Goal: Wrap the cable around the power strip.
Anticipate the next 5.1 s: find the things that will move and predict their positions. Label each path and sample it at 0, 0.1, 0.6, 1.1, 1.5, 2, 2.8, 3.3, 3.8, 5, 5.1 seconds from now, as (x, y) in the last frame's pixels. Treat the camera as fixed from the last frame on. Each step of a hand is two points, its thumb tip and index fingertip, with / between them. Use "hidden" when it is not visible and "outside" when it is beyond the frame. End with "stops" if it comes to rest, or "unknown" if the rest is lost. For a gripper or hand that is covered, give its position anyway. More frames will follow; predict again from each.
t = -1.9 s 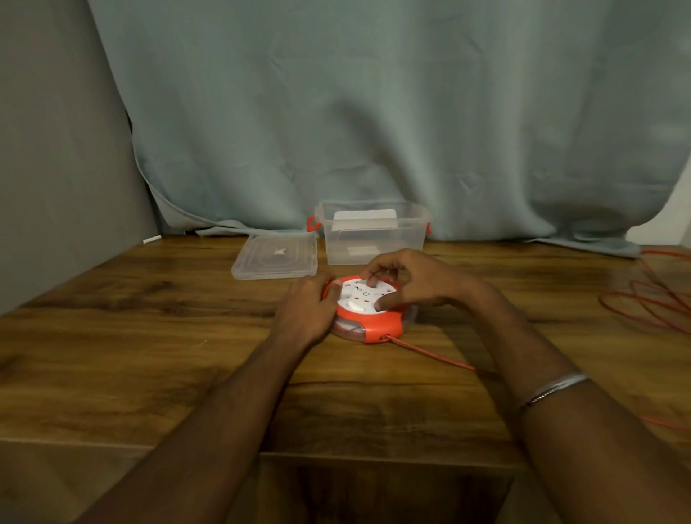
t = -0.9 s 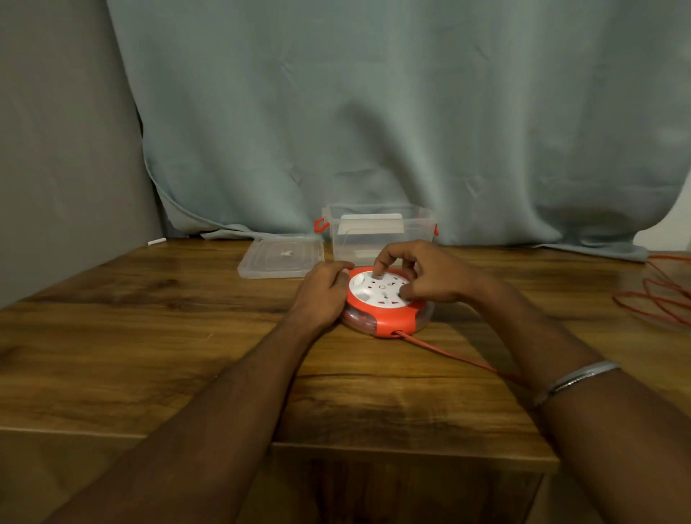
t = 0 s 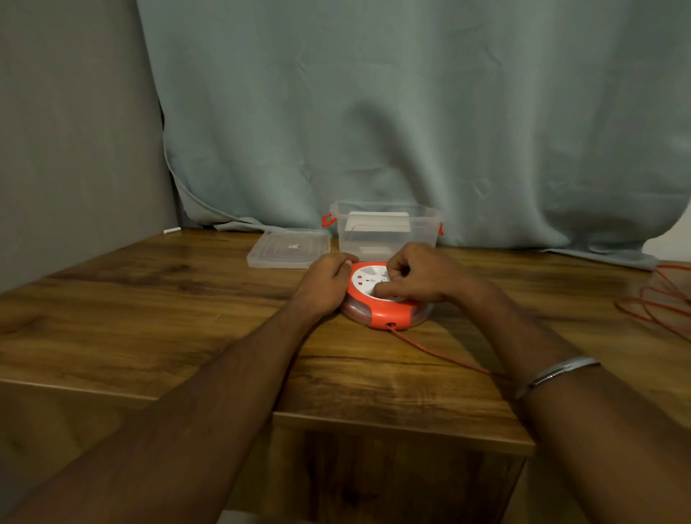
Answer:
left hand: (348, 260)/(355, 258) (347, 259)/(354, 259) (349, 259)/(358, 257) (346, 258)/(357, 256) (342, 257)/(347, 234) (345, 260)/(358, 258) (344, 257)/(353, 249) (344, 259)/(353, 253) (345, 261)/(359, 260) stops
right hand: (374, 289)/(407, 289) (369, 287)/(401, 290) (413, 290)/(382, 261) (396, 296)/(396, 273) (385, 296)/(401, 288) (410, 291)/(384, 268) (401, 296)/(392, 266) (382, 289)/(396, 287) (412, 296)/(388, 266) (385, 291)/(400, 282) (403, 285)/(392, 263)

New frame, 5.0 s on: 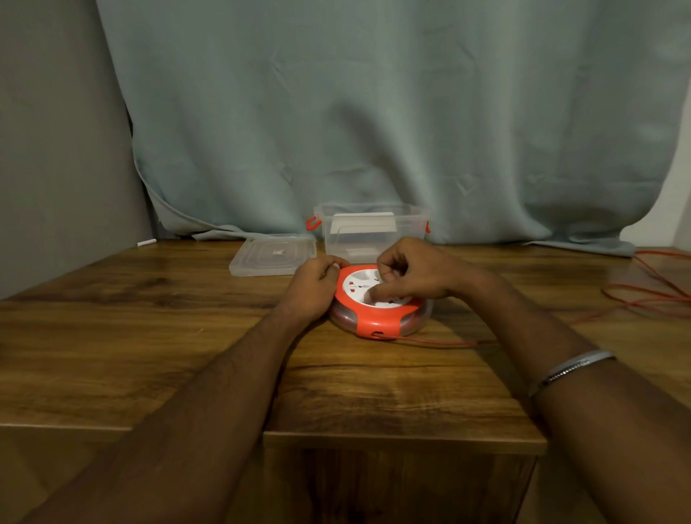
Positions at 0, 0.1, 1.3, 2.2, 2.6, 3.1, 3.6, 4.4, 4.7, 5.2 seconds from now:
right hand: (378, 292)/(392, 282) (395, 284)/(382, 263) (373, 297)/(401, 293) (398, 303)/(395, 276) (381, 298)/(409, 289) (373, 286)/(392, 287) (401, 295)/(393, 270) (409, 288)/(387, 269) (408, 297)/(381, 273) (390, 304)/(389, 285)

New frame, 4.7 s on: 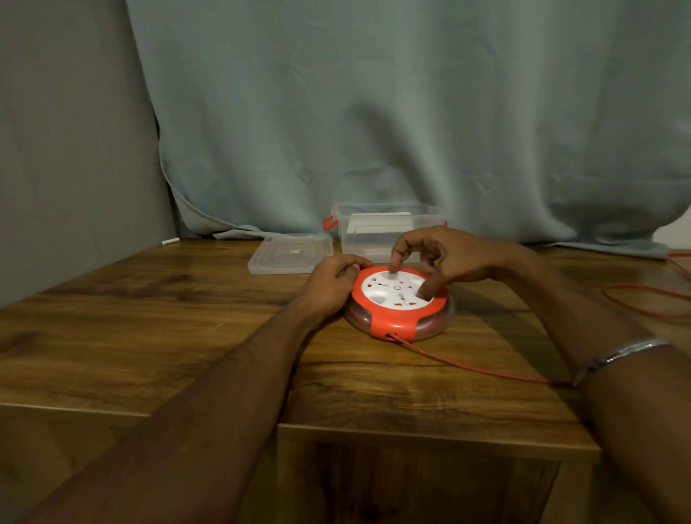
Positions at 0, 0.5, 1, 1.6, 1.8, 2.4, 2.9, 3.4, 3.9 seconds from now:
right hand: (425, 296)/(397, 271) (406, 303)/(405, 284) (388, 286)/(411, 283) (418, 297)/(403, 267) (404, 299)/(403, 273) (427, 288)/(395, 274) (417, 296)/(398, 282) (386, 294)/(415, 294) (428, 294)/(385, 238)

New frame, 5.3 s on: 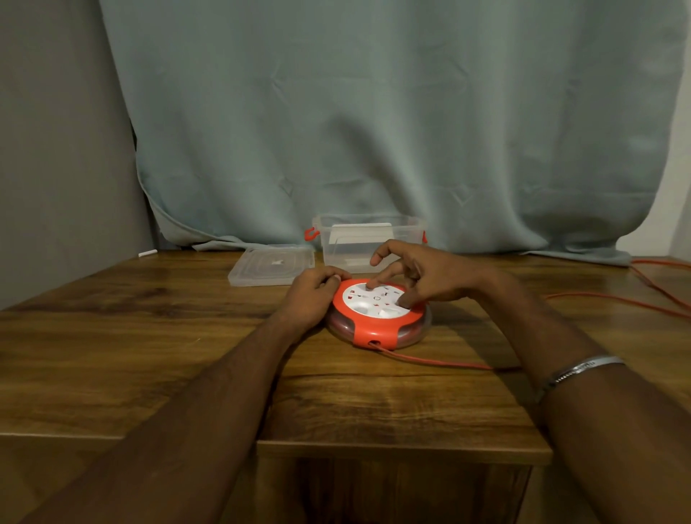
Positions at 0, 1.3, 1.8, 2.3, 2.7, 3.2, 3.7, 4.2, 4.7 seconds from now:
right hand: (403, 306)/(376, 268) (393, 303)/(370, 287) (377, 309)/(392, 299) (362, 296)/(382, 298) (402, 306)/(370, 267) (378, 310)/(383, 290) (389, 297)/(370, 280) (396, 309)/(376, 284) (366, 308)/(397, 306)

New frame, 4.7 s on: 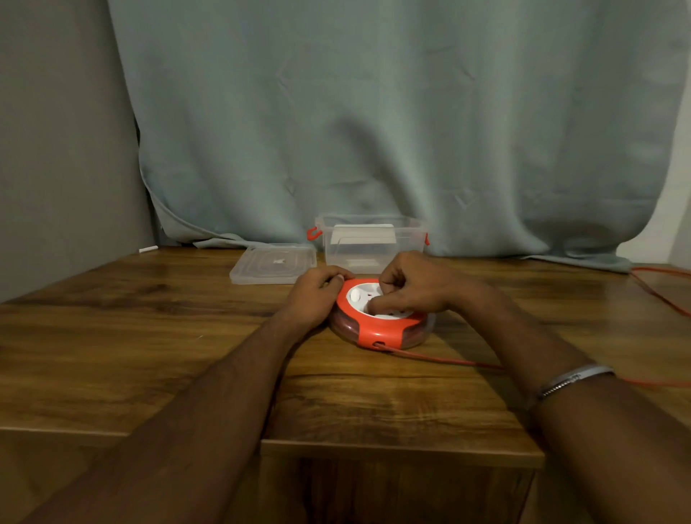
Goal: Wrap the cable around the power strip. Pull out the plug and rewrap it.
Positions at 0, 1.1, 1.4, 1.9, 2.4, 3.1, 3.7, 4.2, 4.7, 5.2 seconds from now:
right hand: (369, 308)/(400, 307) (410, 308)/(377, 241) (405, 304)/(367, 284) (404, 307)/(390, 286) (395, 309)/(409, 293) (404, 310)/(411, 299) unknown

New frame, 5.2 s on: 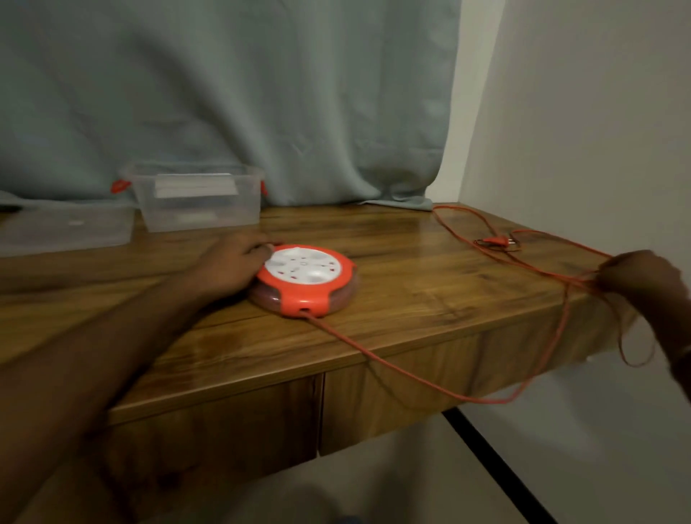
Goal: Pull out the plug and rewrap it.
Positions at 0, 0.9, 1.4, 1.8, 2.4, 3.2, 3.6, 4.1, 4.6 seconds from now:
orange and white round power strip reel: hidden (419, 283) (402, 281) (274, 276) (213, 279) (213, 280) (209, 282) stops
orange power cable with plug: hidden (598, 290) (535, 262) (368, 234) (333, 279) (334, 262) (359, 238) stops

